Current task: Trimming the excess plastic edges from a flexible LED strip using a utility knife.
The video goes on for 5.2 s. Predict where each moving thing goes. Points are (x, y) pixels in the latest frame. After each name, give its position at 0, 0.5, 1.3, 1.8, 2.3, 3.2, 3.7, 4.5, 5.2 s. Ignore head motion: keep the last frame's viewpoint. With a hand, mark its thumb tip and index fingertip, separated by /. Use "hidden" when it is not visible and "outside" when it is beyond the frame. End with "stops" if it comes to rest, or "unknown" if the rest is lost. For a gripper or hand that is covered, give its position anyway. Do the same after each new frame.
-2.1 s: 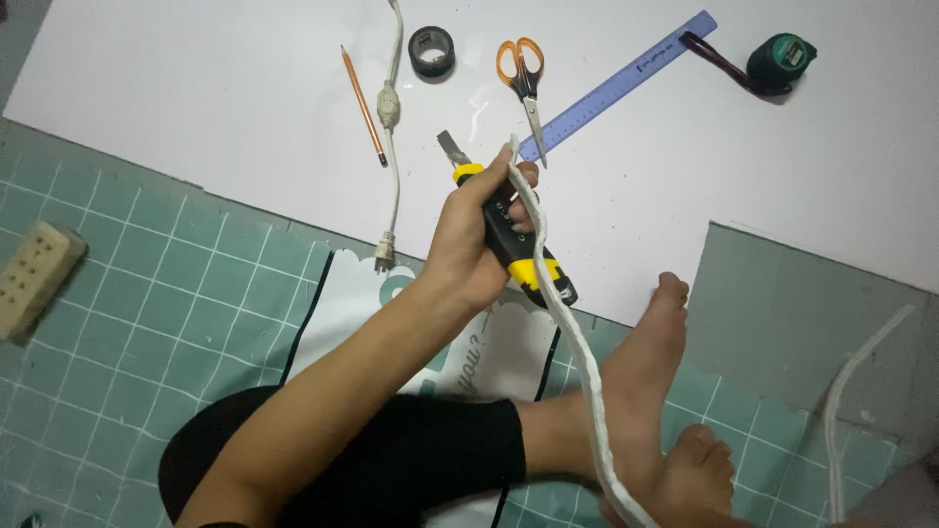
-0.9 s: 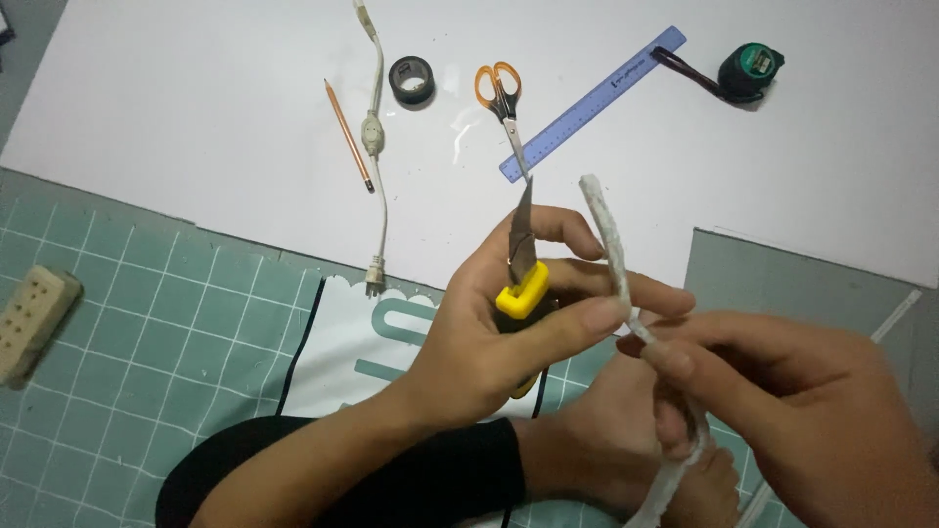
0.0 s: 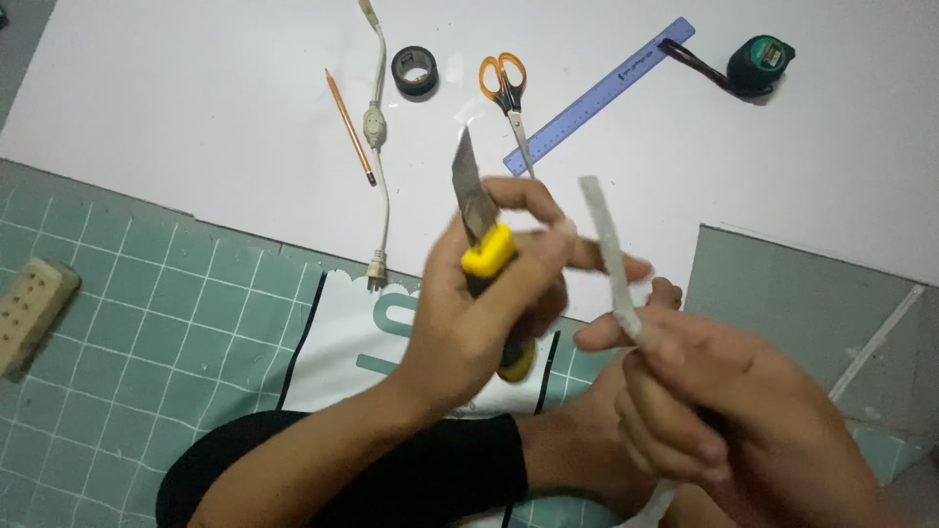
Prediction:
yellow and black utility knife: (491, 264) (495, 250) (533, 275) (479, 239) (513, 286) (580, 337) (580, 344) (598, 348) (593, 343)
flexible white LED strip: (634, 330) (625, 315) (624, 306) (609, 285) (616, 304) (670, 276) (690, 278) (694, 285) (692, 287)
left hand: (560, 253)/(554, 220) (559, 232)/(563, 253) (610, 275)/(620, 268) (554, 230)/(571, 211) (598, 292)/(616, 204) (664, 363)/(629, 191) (665, 367)/(666, 230) (674, 367)/(681, 262) (674, 393)/(677, 240)
right hand: (656, 330)/(580, 345) (657, 279)/(579, 339) (631, 341)/(592, 362) (661, 417)/(623, 377) (639, 397)/(628, 366) (677, 378)/(661, 364) (712, 385)/(666, 290) (714, 366)/(681, 326) (716, 354)/(681, 297)

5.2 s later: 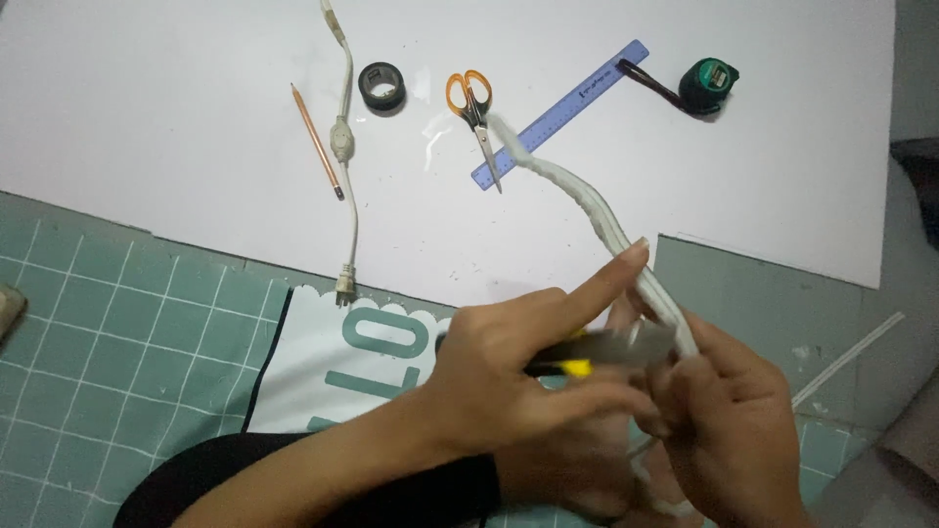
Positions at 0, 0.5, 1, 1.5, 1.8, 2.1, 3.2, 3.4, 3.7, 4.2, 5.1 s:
yellow and black utility knife: (565, 355) (488, 264) (366, 210) (414, 245) (525, 328) (533, 332) (488, 303) (484, 298) (483, 294) (471, 283) (483, 286)
flexible white LED strip: (657, 298) (593, 326) (552, 293) (591, 312) (610, 337) (617, 353) (589, 331) (586, 327) (586, 331) (586, 323) (576, 309)
left hand: (642, 400)/(640, 255) (558, 264)/(553, 218) (396, 158)/(382, 114) (441, 194)/(425, 149) (597, 342)/(595, 285) (609, 363)/(593, 305) (569, 325)/(538, 266) (562, 313)/(530, 247) (558, 310)/(533, 234) (536, 294)/(512, 218) (555, 290)/(526, 203)
right hand: (682, 361)/(649, 307) (638, 309)/(555, 355) (648, 399)/(623, 404) (668, 385)/(642, 348) (671, 398)/(654, 362) (678, 427)/(655, 371) (648, 395)/(652, 338) (655, 416)/(643, 357) (664, 431)/(639, 379) (661, 440)/(666, 374) (633, 400)/(585, 397)

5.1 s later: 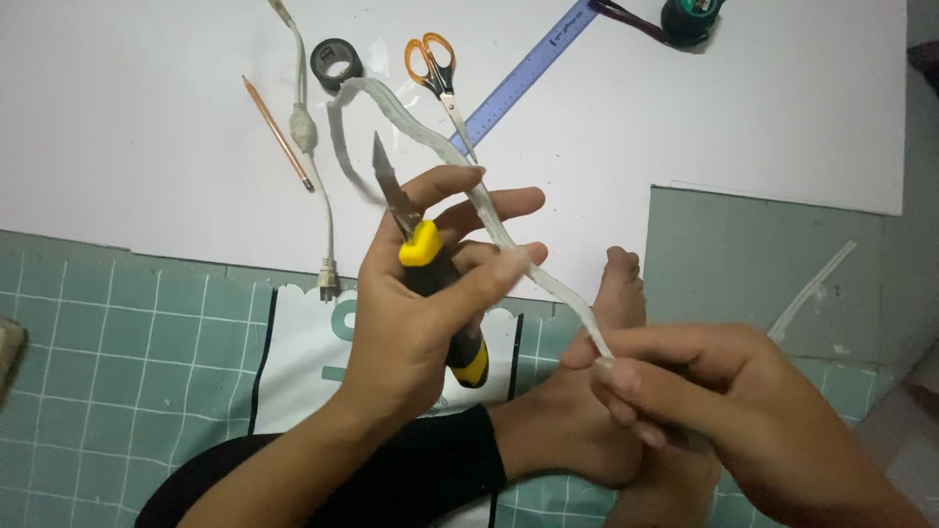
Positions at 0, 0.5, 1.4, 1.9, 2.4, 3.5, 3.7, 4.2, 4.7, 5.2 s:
yellow and black utility knife: (431, 271) (435, 279) (445, 297) (440, 281) (479, 301) (498, 331) (502, 337) (495, 350) (477, 354) (482, 357)
flexible white LED strip: (546, 282) (549, 297) (544, 284) (606, 227) (616, 237) (574, 259) (581, 261) stops
left hand: (509, 267)/(471, 174) (517, 282)/(485, 185) (528, 287)/(544, 217) (510, 254)/(522, 192) (547, 299)/(525, 197) (572, 346)/(548, 202) (574, 349)/(553, 207) (578, 352)/(558, 212) (576, 347)/(559, 213) (576, 354)/(550, 209)
right hand: (621, 370)/(573, 371) (626, 400)/(599, 373) (638, 352)/(584, 361) (665, 263)/(583, 307) (647, 294)/(584, 281) (649, 349)/(613, 373) (643, 350)/(605, 308) (642, 356)/(604, 305) (642, 350)/(608, 364) (644, 349)/(609, 337)

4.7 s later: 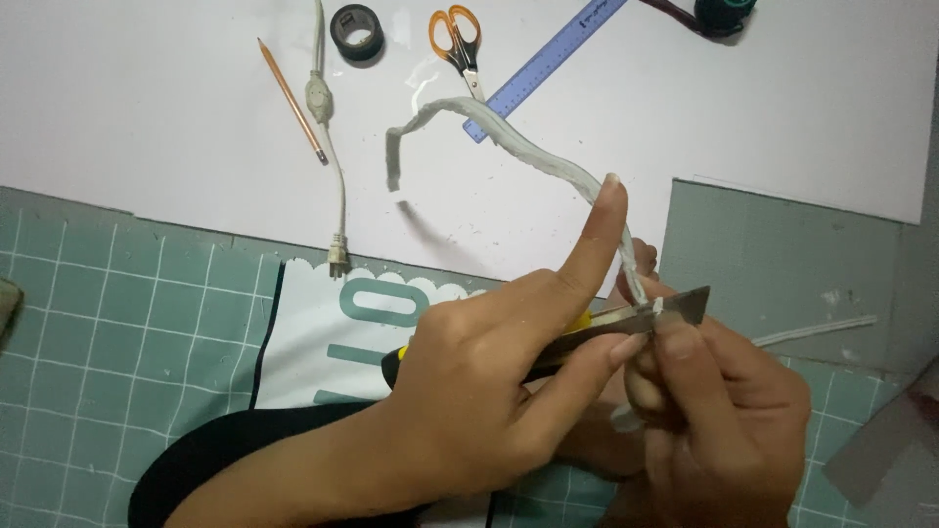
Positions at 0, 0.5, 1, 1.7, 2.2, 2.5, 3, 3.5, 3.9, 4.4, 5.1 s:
yellow and black utility knife: hidden hidden hidden hidden hidden hidden (430, 200) (312, 194) (307, 186) stops
flexible white LED strip: (627, 249) (630, 242) (626, 243) (638, 247) (614, 234) (630, 237) (626, 233) (764, 151) (822, 91) (741, 57) (598, 214)
left hand: (624, 338)/(614, 191) (622, 344)/(604, 186) (622, 347)/(601, 188) (625, 341)/(615, 190) (613, 318)/(568, 150) (621, 318)/(598, 178) (512, 184)/(487, 86) (364, 179)/(346, 150) (463, 196)/(468, 197) (462, 178)/(491, 173) (497, 231)/(523, 197)
right hand: (676, 342)/(638, 355) (679, 341)/(640, 327) (678, 347)/(638, 290) (683, 339)/(644, 325) (681, 319)/(655, 337) (688, 317)/(664, 324) (708, 306)/(668, 307) (843, 113)/(804, 210) (898, 168)/(868, 215) (832, 141)/(851, 47) (640, 239)/(616, 246)

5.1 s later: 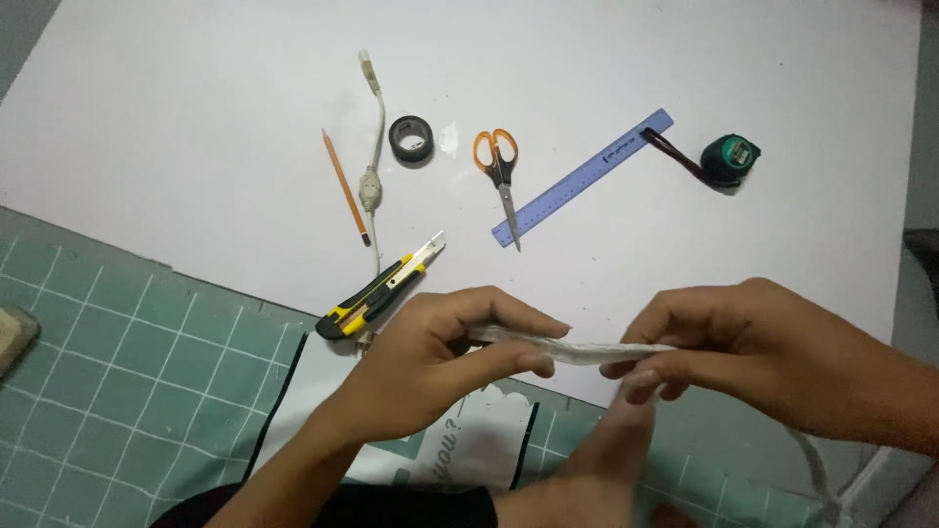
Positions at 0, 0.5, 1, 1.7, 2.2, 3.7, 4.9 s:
flexible white LED strip: (616, 352) (623, 362) (629, 373) (620, 379) (626, 389) (516, 489) (518, 487)
left hand: (534, 363)/(557, 333) (542, 367)/(529, 301) (548, 368)/(523, 311) (554, 379)/(499, 338) (557, 373)/(514, 343) (547, 411)/(565, 391) (537, 393)/(573, 358)
right hand: (647, 375)/(624, 375) (656, 381)/(632, 394) (651, 383)/(630, 409) (646, 391)/(634, 423) (649, 412)/(630, 426) (616, 354)/(591, 372) (609, 333)/(580, 352)

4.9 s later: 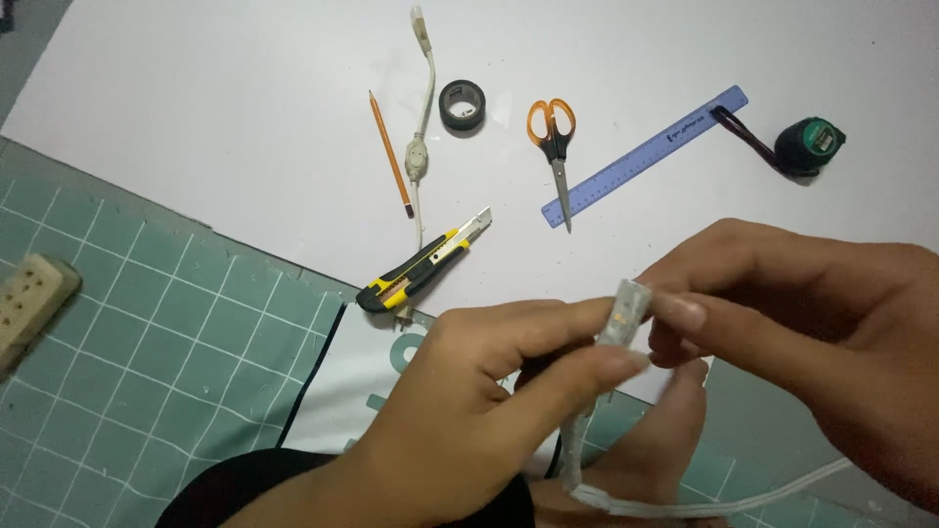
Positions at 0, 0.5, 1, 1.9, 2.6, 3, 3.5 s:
flexible white LED strip: (574, 469) (559, 477) (558, 481) (578, 481) (582, 478) (572, 481) (565, 479)
left hand: (616, 371)/(651, 337) (626, 393)/(621, 375) (636, 398)/(635, 377) (643, 409)/(656, 352) (646, 408)/(632, 367) stops

